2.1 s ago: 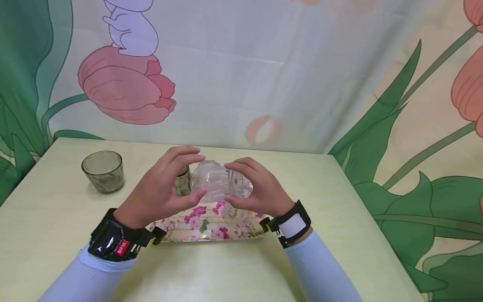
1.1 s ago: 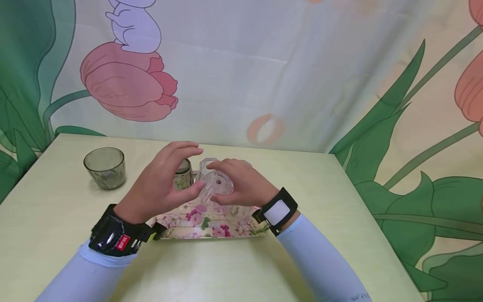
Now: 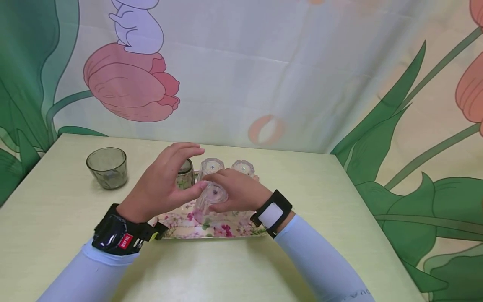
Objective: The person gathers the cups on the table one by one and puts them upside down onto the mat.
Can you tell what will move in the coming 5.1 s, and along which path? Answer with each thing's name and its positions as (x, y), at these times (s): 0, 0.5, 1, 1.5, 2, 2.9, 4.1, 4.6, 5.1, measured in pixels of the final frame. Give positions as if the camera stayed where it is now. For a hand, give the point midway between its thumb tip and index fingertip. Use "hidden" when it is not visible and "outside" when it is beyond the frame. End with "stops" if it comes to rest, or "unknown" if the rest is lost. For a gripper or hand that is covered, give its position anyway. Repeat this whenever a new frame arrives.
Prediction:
left hand: (203, 166) (204, 167) (205, 167) (205, 168) (206, 169) (207, 170) (209, 171) (201, 167) (190, 163)
right hand: (205, 190) (203, 191) (206, 189) (214, 180) (225, 173) (232, 169) stops

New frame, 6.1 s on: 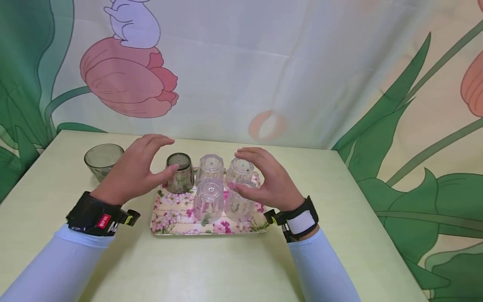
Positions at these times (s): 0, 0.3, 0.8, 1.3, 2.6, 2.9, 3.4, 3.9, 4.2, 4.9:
left hand: (177, 155) (175, 156) (168, 154) (161, 153) (136, 154) (135, 153) stops

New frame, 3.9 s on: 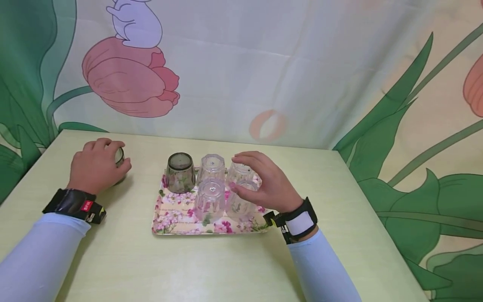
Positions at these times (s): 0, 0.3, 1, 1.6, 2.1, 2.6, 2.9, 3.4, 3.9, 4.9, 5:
smoky green glass cup: (110, 164) (111, 164) (111, 160) (123, 154) (131, 151) (148, 154) (160, 157) (183, 163) (196, 167) (214, 177) (214, 177)
left hand: (133, 153) (134, 152) (133, 151) (136, 144) (141, 142) (152, 144) (160, 147) (181, 153) (191, 156) (208, 167) (208, 167)
right hand: (229, 172) (230, 171) (230, 171) (231, 170) (231, 170) (230, 171) (230, 171) (229, 171) (226, 173) (220, 178) (220, 177)

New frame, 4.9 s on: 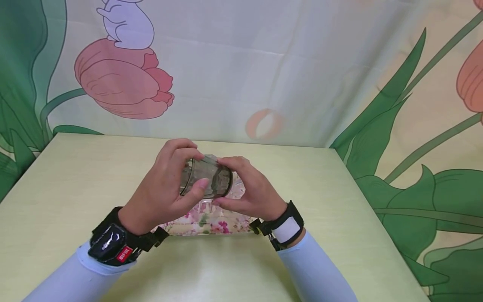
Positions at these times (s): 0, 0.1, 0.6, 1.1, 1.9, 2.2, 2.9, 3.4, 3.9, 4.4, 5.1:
smoky green glass cup: (206, 178) (207, 178) (204, 177) (204, 175) (206, 179) (201, 175) (186, 177) (175, 182) (171, 188) (168, 195) (166, 203)
left hand: (201, 167) (201, 167) (200, 168) (195, 167) (189, 166) (187, 164) (180, 156) (178, 153) stops
right hand: (214, 178) (214, 178) (214, 177) (215, 175) (216, 173) (211, 170) (190, 169) (176, 174) (172, 181) (171, 188) (168, 194)

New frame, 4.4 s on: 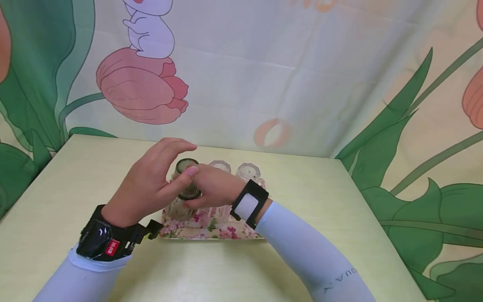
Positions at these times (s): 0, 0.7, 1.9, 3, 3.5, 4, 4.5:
left hand: (195, 159) (194, 159) (199, 161) (203, 164) stops
right hand: (184, 192) (180, 197) (199, 177) (235, 166) stops

